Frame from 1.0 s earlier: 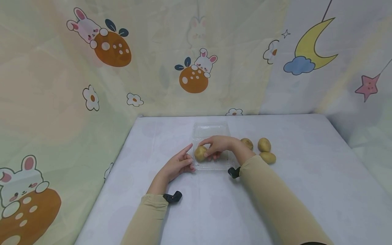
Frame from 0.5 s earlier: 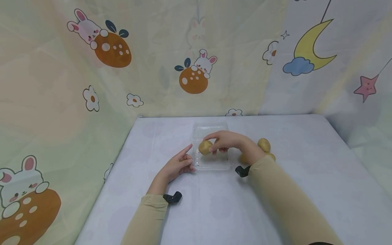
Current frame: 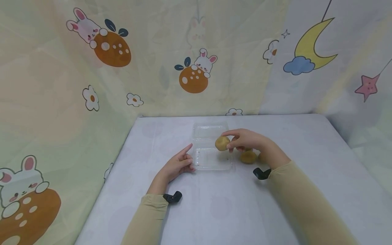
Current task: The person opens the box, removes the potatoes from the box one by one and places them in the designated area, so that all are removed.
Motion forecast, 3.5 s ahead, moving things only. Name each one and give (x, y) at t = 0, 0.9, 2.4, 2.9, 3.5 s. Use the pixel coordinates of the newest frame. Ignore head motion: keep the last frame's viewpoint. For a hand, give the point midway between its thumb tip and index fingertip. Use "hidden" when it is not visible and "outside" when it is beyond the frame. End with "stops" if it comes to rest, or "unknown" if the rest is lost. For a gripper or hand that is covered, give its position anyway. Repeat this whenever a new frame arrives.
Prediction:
yellow-brown potato: (222, 144) (265, 144) (279, 151) stops
right hand: (225, 143) (269, 143) (285, 149) stops

